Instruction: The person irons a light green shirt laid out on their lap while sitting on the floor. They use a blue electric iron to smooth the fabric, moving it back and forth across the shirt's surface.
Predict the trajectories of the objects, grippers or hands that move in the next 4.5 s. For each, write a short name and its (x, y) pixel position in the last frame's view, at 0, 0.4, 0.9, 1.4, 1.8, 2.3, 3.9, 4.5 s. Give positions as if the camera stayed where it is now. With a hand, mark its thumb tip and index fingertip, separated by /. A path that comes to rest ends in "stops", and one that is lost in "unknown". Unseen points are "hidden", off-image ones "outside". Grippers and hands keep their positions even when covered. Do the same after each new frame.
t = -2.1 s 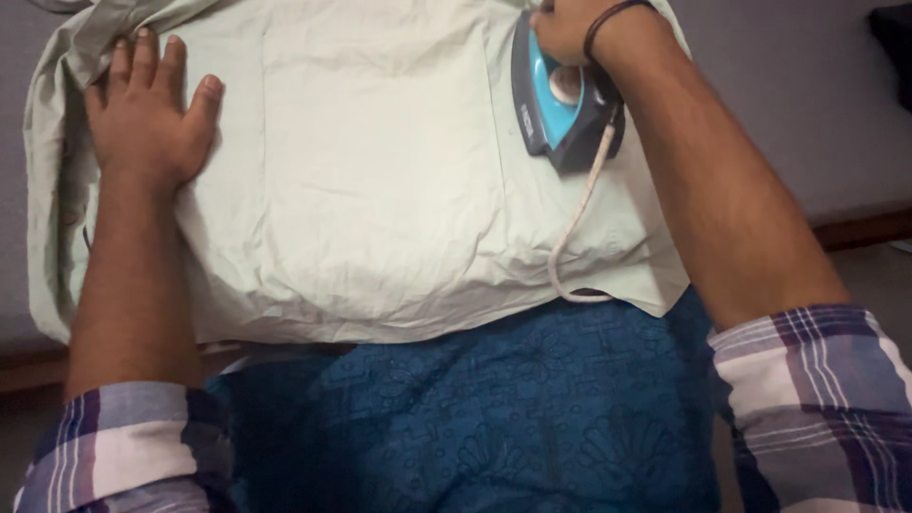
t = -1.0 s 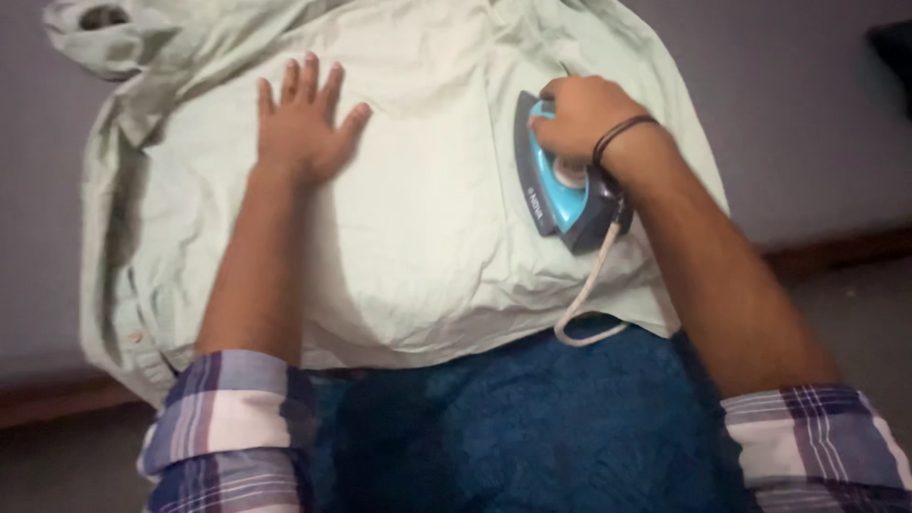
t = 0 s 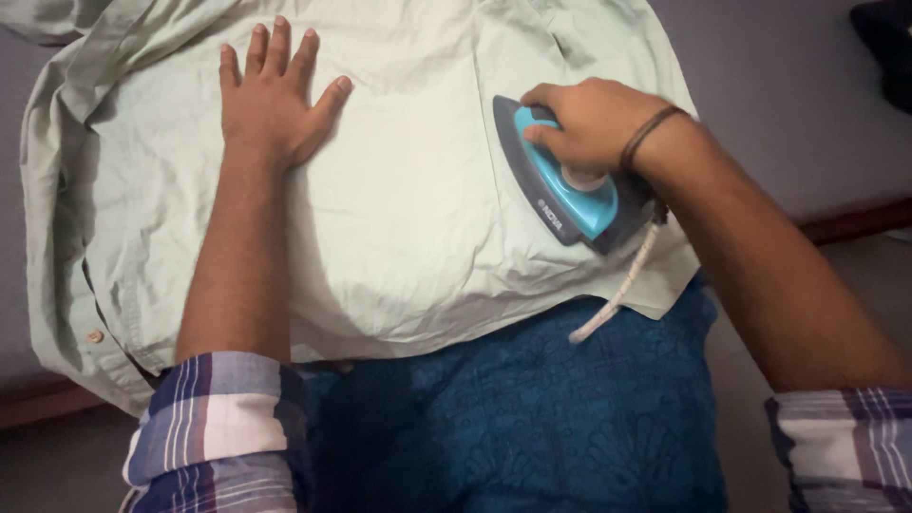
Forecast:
blue and grey electric iron: (573, 174) (544, 133) (550, 151) (589, 221) (550, 200) (563, 222) (592, 232) (620, 200)
right hand: (530, 130)/(527, 95) (501, 81)/(508, 50) (507, 105)/(507, 72) (542, 207)/(530, 164) (511, 190)/(497, 149) (523, 221)/(504, 182) (569, 247)/(546, 207) (577, 165)/(577, 126)

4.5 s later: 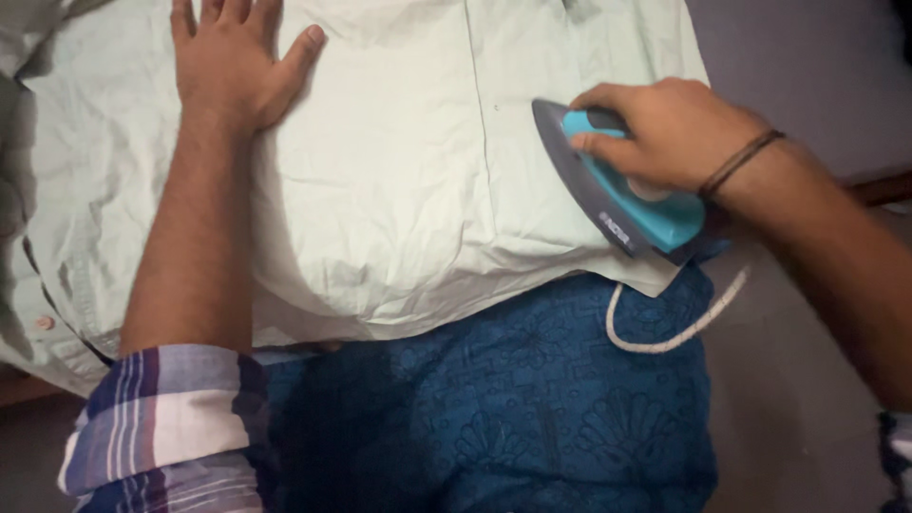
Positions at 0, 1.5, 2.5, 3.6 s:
blue and grey electric iron: (621, 182) (668, 71) (611, 164) (591, 160)
right hand: (579, 142)/(582, 100) (668, 28)/(681, 14) (578, 113)/(581, 60) (561, 104)/(559, 66)

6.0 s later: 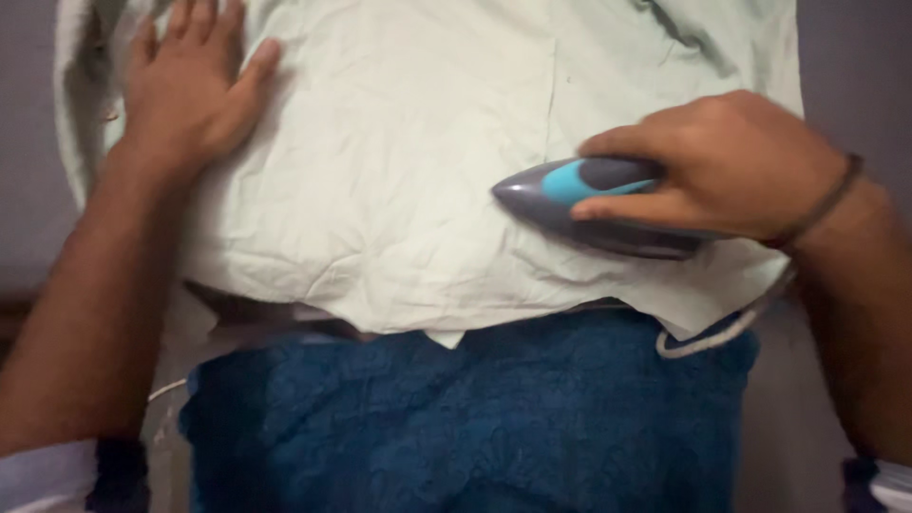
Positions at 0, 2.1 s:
blue and grey electric iron: (606, 204) (394, 227)
left hand: (270, 54)/outside (174, 52)/(141, 1)
right hand: (586, 219)/(593, 159) (352, 231)/(374, 191)

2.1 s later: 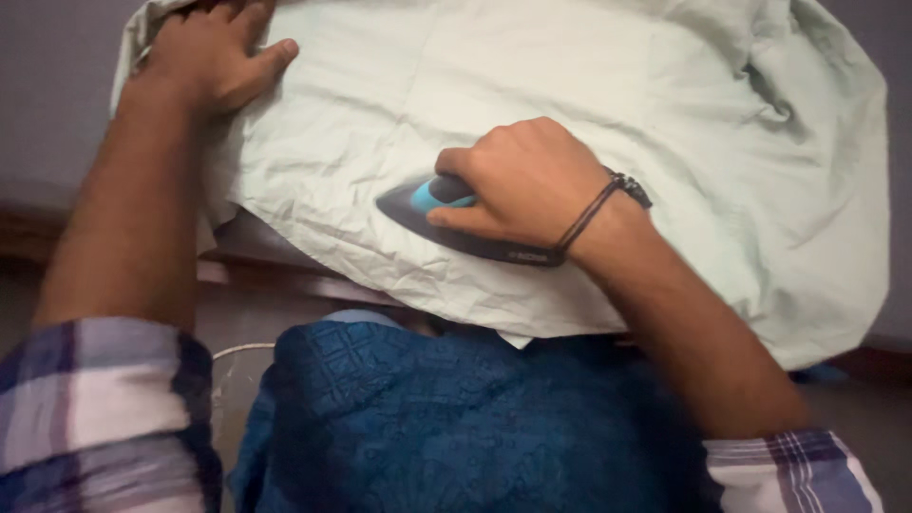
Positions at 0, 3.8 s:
blue and grey electric iron: (477, 219) (452, 132)
left hand: (294, 43)/outside (332, 37)/(315, 6)
right hand: (440, 218)/(462, 184) (405, 109)/(435, 71)

